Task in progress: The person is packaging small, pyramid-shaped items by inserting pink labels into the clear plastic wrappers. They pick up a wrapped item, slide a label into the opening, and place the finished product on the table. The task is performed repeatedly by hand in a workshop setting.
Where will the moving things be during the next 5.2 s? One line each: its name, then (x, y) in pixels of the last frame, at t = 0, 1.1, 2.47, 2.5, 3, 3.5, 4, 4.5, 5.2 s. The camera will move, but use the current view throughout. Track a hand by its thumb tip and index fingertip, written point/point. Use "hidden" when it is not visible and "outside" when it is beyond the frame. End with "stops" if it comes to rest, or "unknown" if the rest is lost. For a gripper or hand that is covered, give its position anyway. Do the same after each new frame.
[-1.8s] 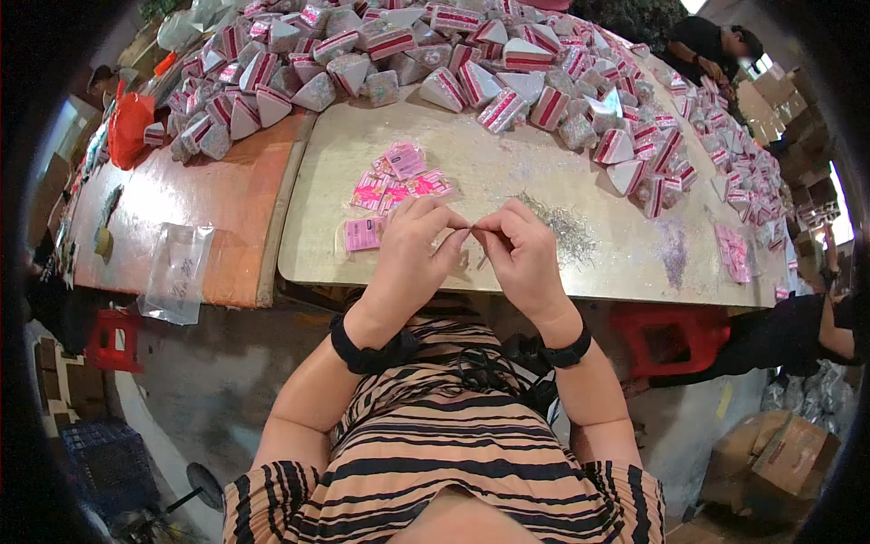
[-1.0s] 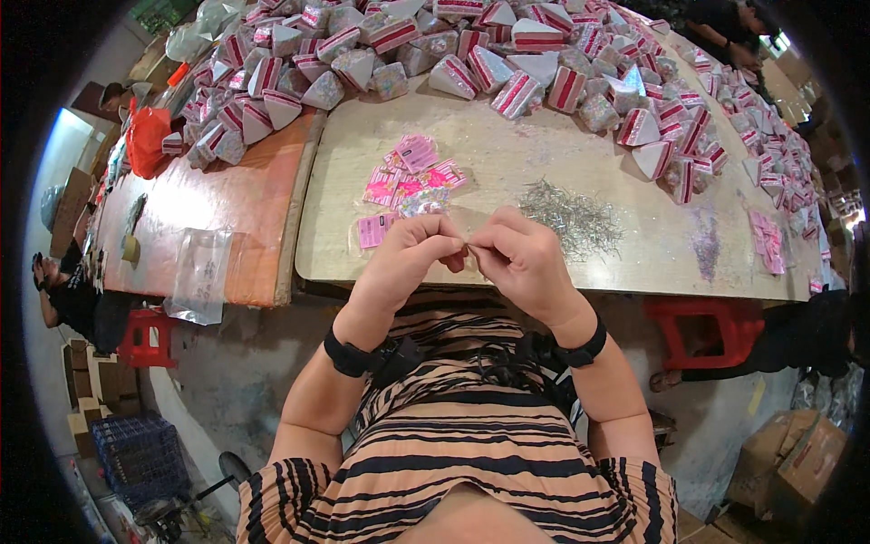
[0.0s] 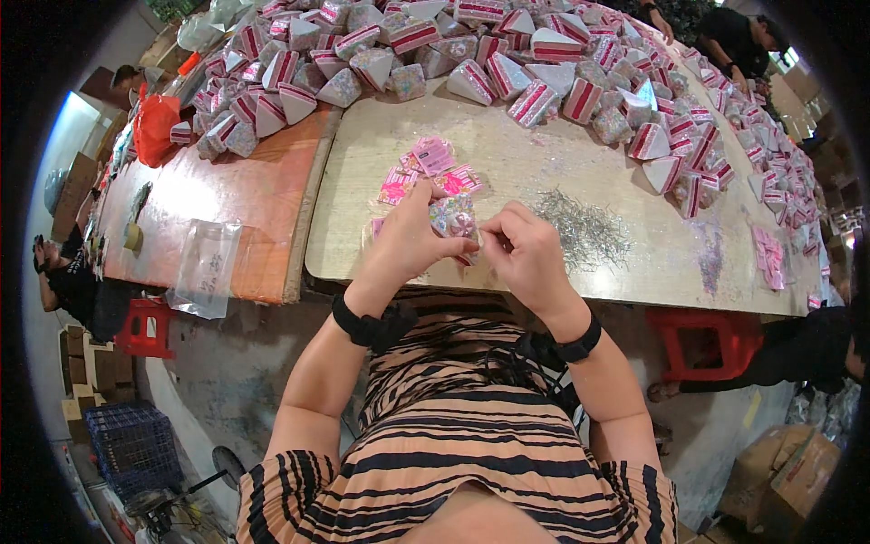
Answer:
glittery cake-slice ornament with pink stripes: (454, 222) (469, 217) (471, 224) (471, 224) (469, 226) (470, 224) (474, 225) (479, 225) (462, 219)
left hand: (472, 247)/(440, 195) (480, 246)/(457, 192) (486, 245)/(461, 196) (486, 245)/(461, 196) (485, 247)/(458, 197) (483, 245)/(460, 196) (487, 246)/(466, 201) (485, 249)/(470, 200) (481, 240)/(455, 194)
right hand: (488, 234)/(490, 231) (503, 229)/(505, 229) (508, 240)/(510, 233) (509, 240)/(510, 233) (507, 235)/(510, 235) (506, 241)/(509, 237) (507, 235)/(507, 233) (509, 236)/(509, 235) (503, 229)/(506, 225)

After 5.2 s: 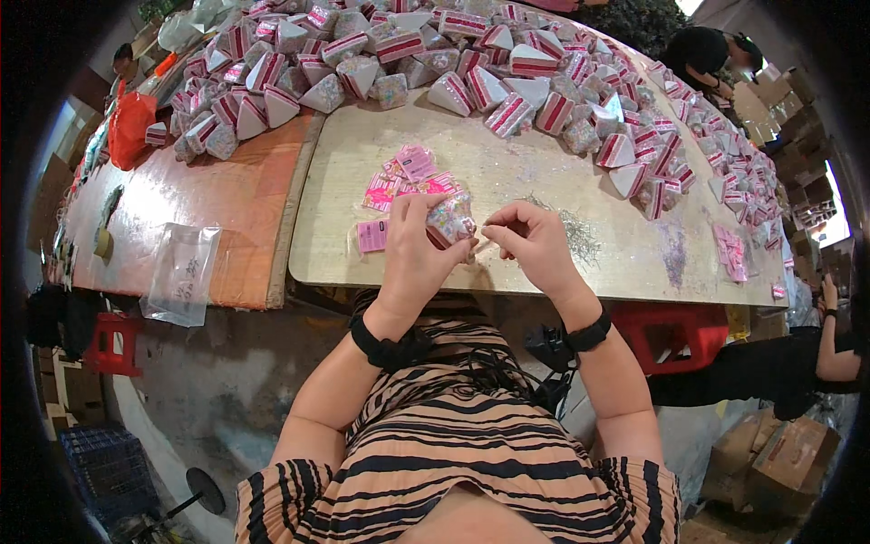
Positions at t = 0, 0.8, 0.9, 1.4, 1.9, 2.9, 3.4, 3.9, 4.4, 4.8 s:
glittery cake-slice ornament with pink stripes: (450, 222) (452, 223) (453, 223) (440, 218) (694, 166) hidden hidden hidden hidden hidden
left hand: (465, 243)/(442, 198) (466, 249)/(444, 201) (470, 247)/(447, 196) (454, 245)/(433, 192) (450, 249)/(442, 195) (457, 277)/(459, 260) stops
right hand: (488, 231)/(490, 228) (478, 240)/(487, 233) (484, 232)/(489, 228) (462, 236)/(465, 198) (715, 199)/(695, 180) (581, 288)/(601, 263) (590, 290)/(608, 270) (594, 302)/(607, 281) (578, 305)/(594, 282) (595, 304)/(611, 286)

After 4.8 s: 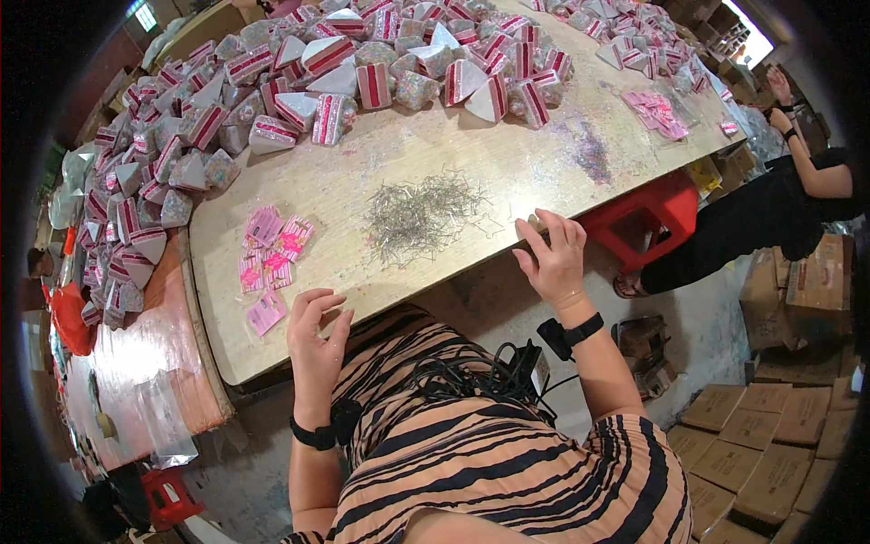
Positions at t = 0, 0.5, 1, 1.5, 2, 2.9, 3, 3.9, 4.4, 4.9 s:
pink label tag: (265, 314) (265, 314) (265, 314) (279, 311) (311, 219) (331, 218) (332, 217) (394, 248) hidden hidden
left hand: (346, 313)/(341, 299) (338, 314)/(332, 303) (390, 278)/(384, 259) (285, 316)/(270, 295) (289, 220)/(304, 217) (306, 224)/(324, 214) (307, 225)/(324, 213) (376, 240)/(372, 244) (400, 239)/(393, 237) (402, 240)/(418, 211)
right hand: (518, 251)/(524, 223) (534, 239)/(532, 233) (416, 264)/(407, 262) (452, 257)/(445, 255) (463, 208)/(458, 204) (387, 220)/(388, 222) (386, 220)/(386, 222) (407, 227)/(397, 228) (414, 225)/(404, 222) (425, 233)/(420, 238)

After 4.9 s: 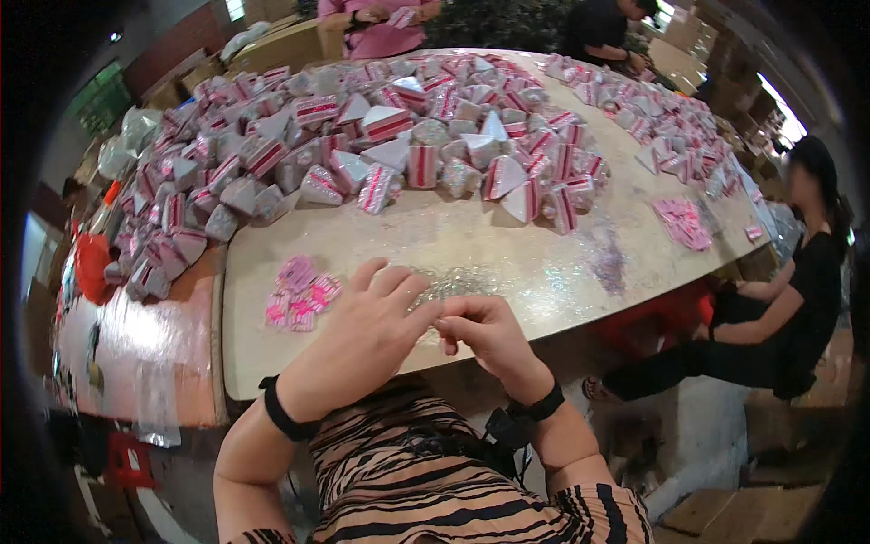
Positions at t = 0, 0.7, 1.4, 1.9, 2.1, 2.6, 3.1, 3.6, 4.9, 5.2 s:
glittery cake-slice ornament with pink stripes: (377, 188) (377, 188) (384, 190) (412, 214) (435, 237) (408, 252) (398, 254) (390, 257) (371, 275) (354, 288)
left hand: (417, 326)/(436, 305) (410, 316)/(408, 317) (388, 204)/(375, 167) (412, 229)/(393, 191) (436, 252)/(414, 212) (420, 271)/(389, 224) (416, 277)/(381, 228) (402, 275)/(378, 225) (382, 294)/(357, 246) (369, 306)/(341, 260)
right hand: (440, 322)/(434, 325) (425, 324)/(428, 320) (473, 295)/(472, 285) (494, 272)/(499, 268) (486, 266)/(489, 262) (453, 270)/(456, 271) (450, 273)/(448, 272) (450, 279)/(447, 278) (422, 290)/(422, 286) (404, 297)/(403, 291)

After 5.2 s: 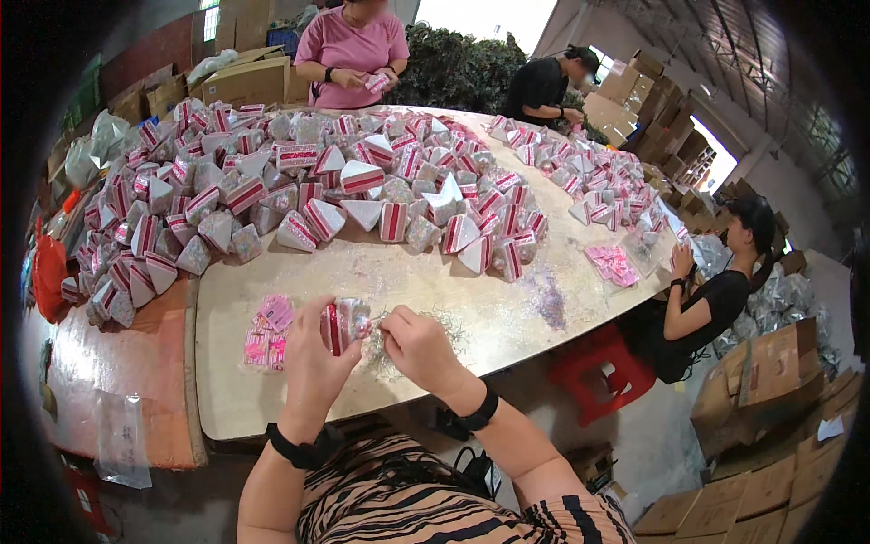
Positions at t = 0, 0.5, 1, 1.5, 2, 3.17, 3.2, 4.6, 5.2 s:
glittery cake-slice ornament with pink stripes: (345, 325) (322, 337) (331, 335) (331, 335) (331, 335) (333, 341) (333, 341) (347, 361) (405, 388)
left hand: (355, 343)/(331, 299) (327, 351)/(306, 317) (347, 356)/(341, 358) (343, 362)/(344, 370) (347, 367)/(347, 377) (333, 343)/(314, 327) (332, 343)/(313, 327) (347, 362)/(330, 341) (344, 376)/(340, 357)
right hand: (387, 335)/(386, 329) (368, 348)/(371, 343) (368, 360)/(364, 353) (363, 376)/(366, 369) (366, 387)/(366, 382) (368, 346)/(371, 345) (368, 345)/(371, 345) (367, 359)/(369, 352) (419, 349)/(416, 350)

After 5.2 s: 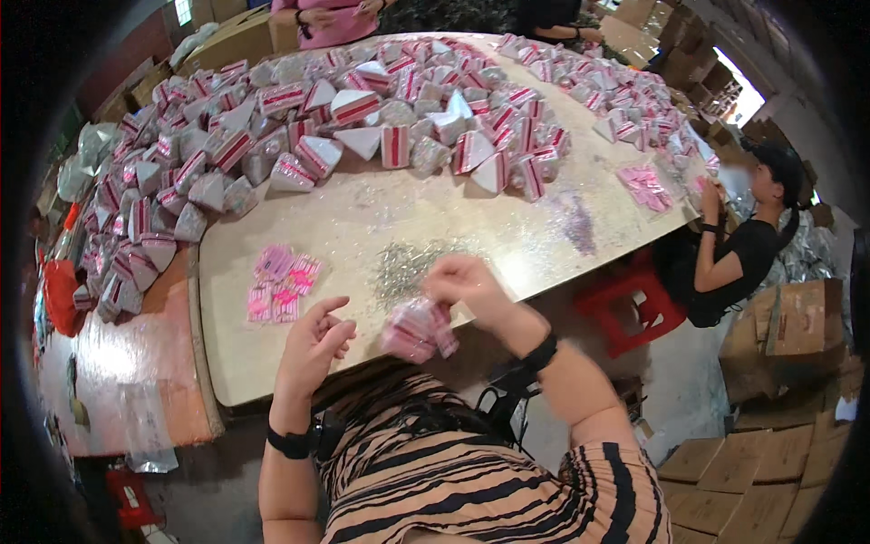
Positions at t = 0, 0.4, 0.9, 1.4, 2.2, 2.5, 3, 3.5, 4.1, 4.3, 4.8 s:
pink label tag: hidden hidden hidden hidden hidden hidden (304, 260) (343, 264) (357, 297) (346, 287) hidden
left hand: (348, 322)/(345, 302) (352, 330)/(348, 316) (347, 335)/(346, 325) (358, 322)/(357, 309) (397, 312)/(399, 317) (315, 290)/(295, 265) (295, 263)/(291, 263) (329, 262)/(328, 261) (327, 278)/(320, 271) (318, 277)/(315, 283) (321, 305)/(326, 295)
right hand: (427, 284)/(425, 285) (568, 174)/(573, 157) (478, 324)/(481, 298) (483, 316)/(483, 310) (421, 307)/(417, 302) (421, 289)/(420, 286) (400, 273)/(402, 270) (368, 255)/(373, 254) (347, 271)/(350, 271) (345, 271)/(350, 268) (352, 275)/(353, 280)

